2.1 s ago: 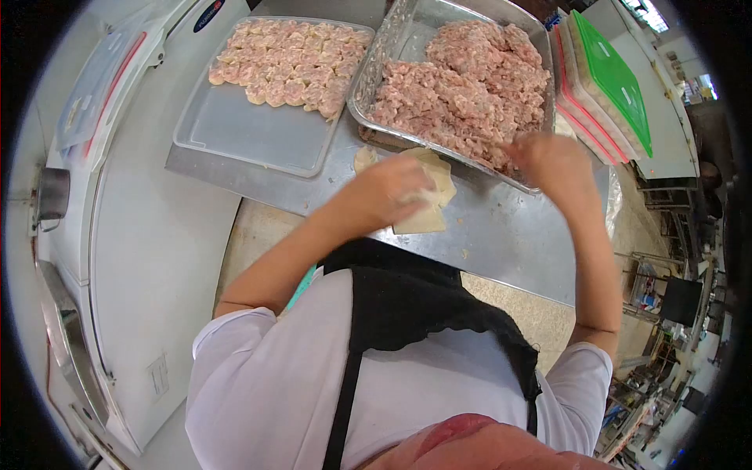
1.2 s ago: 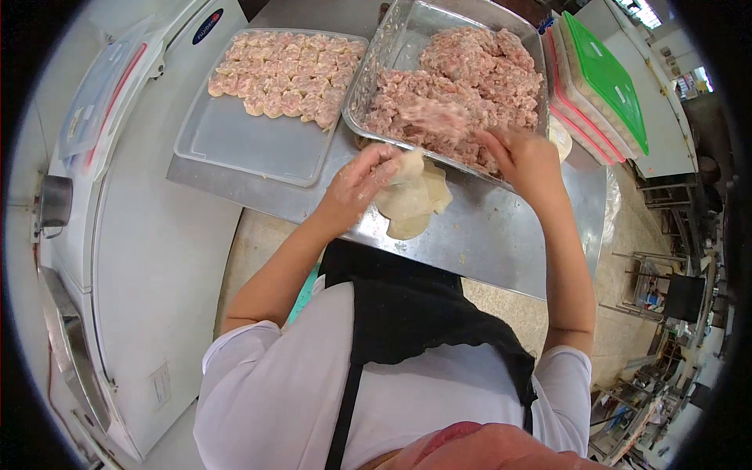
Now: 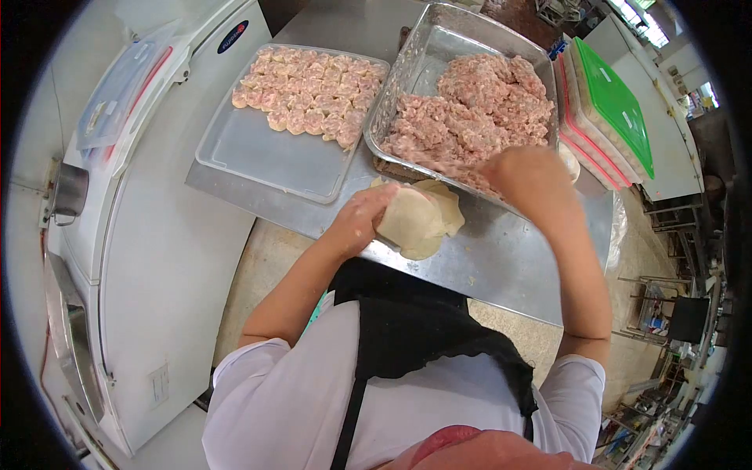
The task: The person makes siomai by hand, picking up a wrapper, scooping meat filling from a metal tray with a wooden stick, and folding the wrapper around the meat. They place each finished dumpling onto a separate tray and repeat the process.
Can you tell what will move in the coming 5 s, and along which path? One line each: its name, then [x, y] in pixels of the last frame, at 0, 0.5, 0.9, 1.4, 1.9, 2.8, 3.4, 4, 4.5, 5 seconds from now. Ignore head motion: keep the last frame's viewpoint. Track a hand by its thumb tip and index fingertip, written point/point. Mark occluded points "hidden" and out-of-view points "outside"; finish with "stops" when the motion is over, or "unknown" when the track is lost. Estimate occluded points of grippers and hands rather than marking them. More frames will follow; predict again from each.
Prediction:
flat filling stick: [468, 168] [442, 165] [485, 130] [521, 161] [503, 143] [480, 126] [431, 132] [473, 139] [498, 153] [539, 144]
round siomai wrapper: [410, 216] [402, 205] [456, 108] [474, 137] [447, 118] [419, 104] [370, 92] [441, 122] [452, 127] [450, 113]
left hand: [400, 196]/[409, 192] [399, 192]/[413, 184] [416, 70]/[462, 76] [457, 97]/[482, 108] [423, 88]/[445, 90] [397, 68]/[431, 76] [399, 101]/[384, 85] [461, 157]/[459, 112] [472, 167]/[473, 145] [459, 134]/[461, 105]
right hand: [499, 168]/[507, 171] [464, 163]/[470, 173] [503, 155]/[496, 145] [545, 183]/[544, 171] [530, 181]/[531, 170] [515, 156]/[513, 145] [450, 135]/[455, 136] [507, 163]/[504, 152] [527, 174]/[527, 163] [563, 164]/[564, 153]

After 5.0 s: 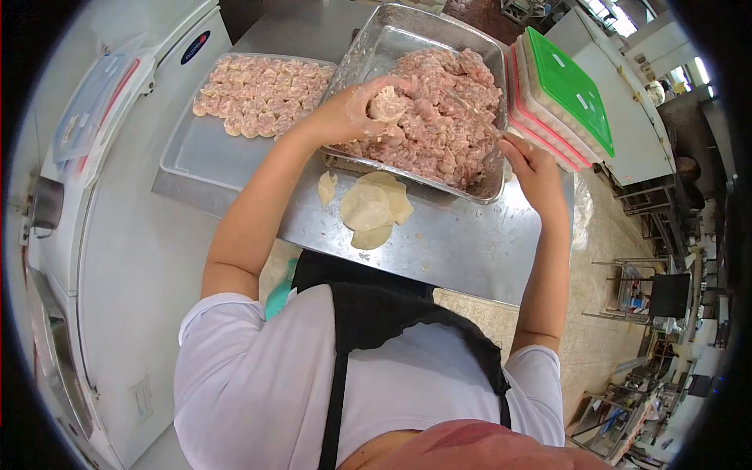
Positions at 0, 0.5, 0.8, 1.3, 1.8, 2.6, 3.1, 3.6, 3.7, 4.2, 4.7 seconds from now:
flat filling stick: [479, 127] [428, 115] [460, 118] [435, 128] [430, 118] [432, 115] [441, 103] [361, 110] [368, 133] [365, 144] [426, 130]
round siomai wrapper: [387, 105] [383, 100] [382, 110] [393, 113] [270, 77] [215, 126] [221, 122] stops
left hand: [396, 123]/[398, 96] [389, 115]/[391, 94] [402, 125]/[408, 100] [407, 144]/[404, 118] [284, 94]/[275, 68] [221, 127]/[201, 101] [223, 125]/[212, 93] [369, 211]/[378, 193] [376, 227]/[385, 205] [322, 197]/[328, 188] [341, 196]/[347, 182]
right hand: [505, 143]/[507, 133] [451, 141]/[454, 125] [487, 143]/[487, 128] [470, 152]/[472, 137] [448, 134]/[452, 126] [452, 135]/[456, 127] [450, 126]/[450, 131] [383, 108]/[389, 108] [390, 148]/[395, 147] [377, 152]/[398, 153] [438, 137]/[461, 140]

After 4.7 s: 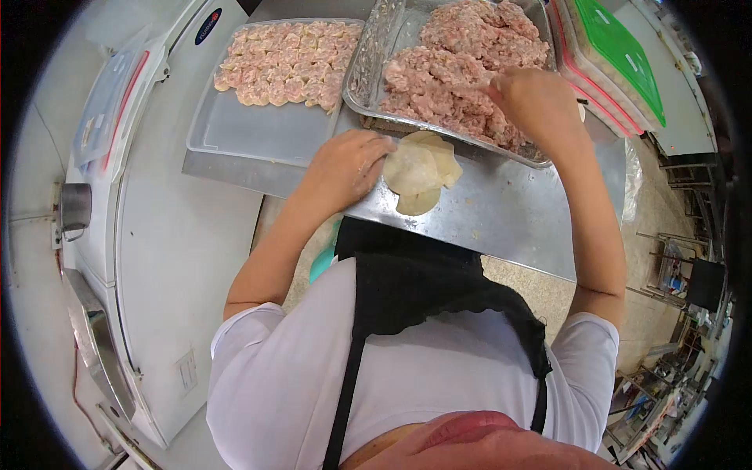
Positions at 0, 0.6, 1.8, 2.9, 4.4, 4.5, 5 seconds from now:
flat filling stick: [472, 86] [430, 103] [520, 100] [472, 55] [469, 90] [497, 98] [504, 90]
round siomai wrapper: [409, 168] [422, 148] [418, 74] [414, 43] [431, 73] [423, 75] [402, 64]
round siomai wrapper: hidden hidden [469, 125] [473, 140] stops
left hand: [382, 160]/[388, 145] [408, 150]/[407, 139] [402, 57]/[414, 50] [427, 51]/[415, 4] [442, 96]/[433, 69] [437, 100]/[429, 71] [425, 90]/[417, 56]
right hand: [486, 93]/[511, 97] [446, 94]/[469, 95] [511, 121]/[503, 123] [518, 94]/[503, 95] [498, 111]/[498, 96] [520, 112]/[522, 105] [533, 107]/[526, 93]

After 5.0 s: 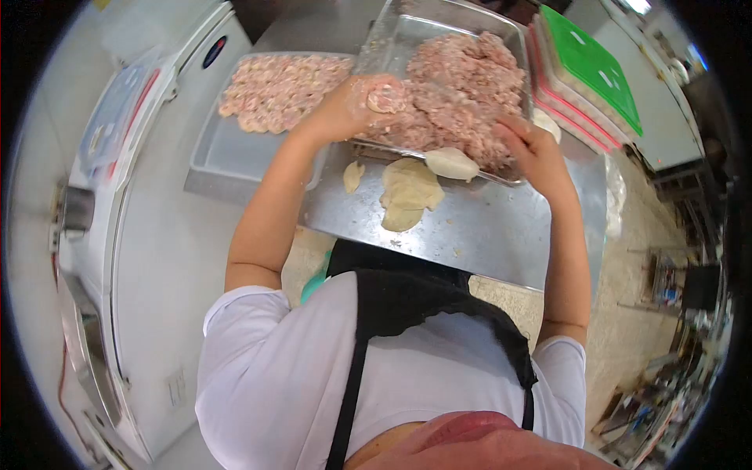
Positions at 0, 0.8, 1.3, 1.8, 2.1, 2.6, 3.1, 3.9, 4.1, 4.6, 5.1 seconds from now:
flat filling stick: [476, 115] [463, 105] [468, 99] [512, 86] [456, 125] [421, 118] [421, 116] [440, 115] [436, 110] [454, 80] [444, 148]
round siomai wrapper: [385, 96] [231, 121] stops
round siomai wrapper: [451, 163] [451, 163] [451, 163] [462, 170] [408, 95] [319, 98] [314, 105] [401, 94] [400, 92] [387, 76] [409, 137]
left hand: [405, 119]/[399, 89] [238, 123]/[216, 94] [194, 55]/[146, 58] [466, 182]/[468, 167] [391, 89]/[396, 84] [311, 94]/[308, 80] [298, 97]/[301, 91] [347, 69]/[389, 64] [345, 62]/[393, 57] [390, 60]/[405, 47] [405, 155]/[431, 127]
right hand: [502, 128]/[497, 117] [486, 120]/[490, 113] [490, 115]/[493, 109] [527, 112]/[518, 123] [481, 122]/[493, 127] [428, 121]/[447, 124] [442, 114]/[447, 122] [465, 132]/[466, 121] [457, 127]/[458, 117] [489, 109]/[479, 106] [463, 160]/[454, 151]

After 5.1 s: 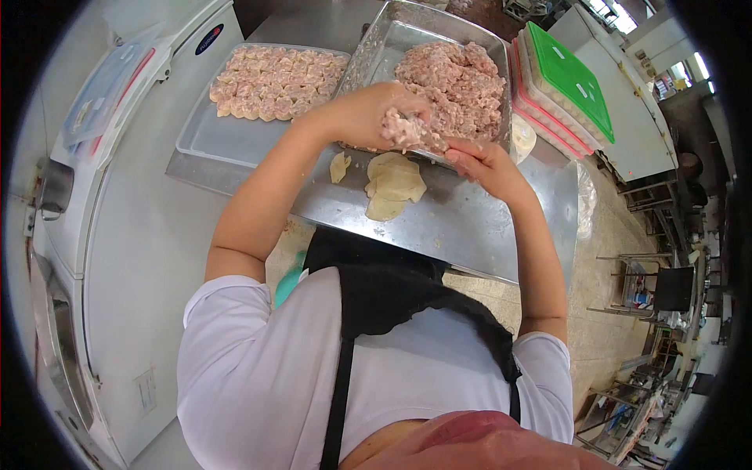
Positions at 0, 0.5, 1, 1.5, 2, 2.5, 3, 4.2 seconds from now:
flat filling stick: [432, 140] [465, 126] [455, 107] [469, 103] [450, 103] [444, 108] [439, 111] [447, 110]
round siomai wrapper: [402, 127] [407, 95] [402, 97] [398, 90] [394, 94] [219, 89] [212, 109] [224, 101]
left hand: [399, 142]/[424, 118] [420, 109]/[419, 81] [420, 115]/[413, 102] [420, 109]/[421, 76] [411, 117]/[405, 88] [229, 96]/[217, 82] [217, 104]/[196, 79] [231, 98]/[240, 80]
right hand: [451, 151]/[441, 144] [494, 143]/[497, 136] [483, 126]/[484, 115] [501, 130]/[496, 120] [480, 122]/[482, 108] [467, 119]/[467, 113] [465, 121]/[466, 117] [477, 118]/[480, 112]

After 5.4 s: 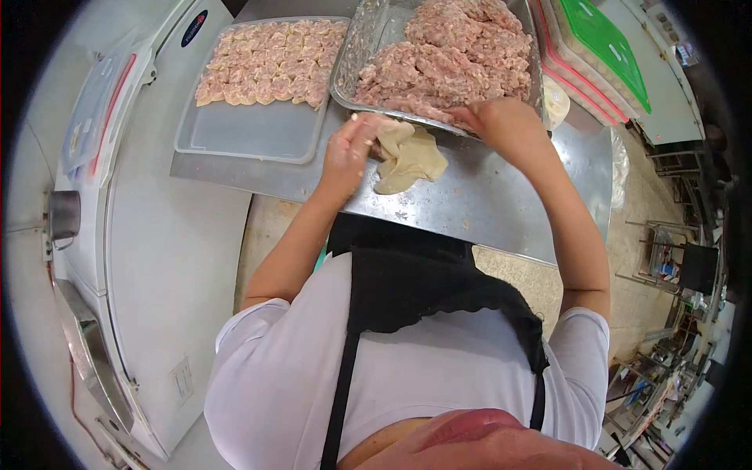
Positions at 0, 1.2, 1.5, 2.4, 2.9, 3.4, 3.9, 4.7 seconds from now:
flat filling stick: [432, 110] [471, 60] [464, 80] [437, 79] [443, 74] [462, 95] [502, 89] [485, 66]
round siomai wrapper: [394, 136] [434, 54] [407, 57] [388, 65] [413, 62] [432, 80] [406, 58] [291, 61]
left hand: [380, 123]/[391, 115] [401, 18]/[438, 14] [356, 33]/[402, 26] [402, 87]/[403, 34] [429, 82]/[420, 50] [453, 112]/[455, 71] [429, 84]/[427, 49] [306, 85]/[292, 62]
right hand: [455, 112]/[481, 117] [500, 69]/[478, 74] [490, 107]/[493, 101] [468, 100]/[464, 88] [483, 98]/[484, 84] [500, 123]/[492, 110] [530, 100]/[530, 89] [505, 83]/[504, 74]

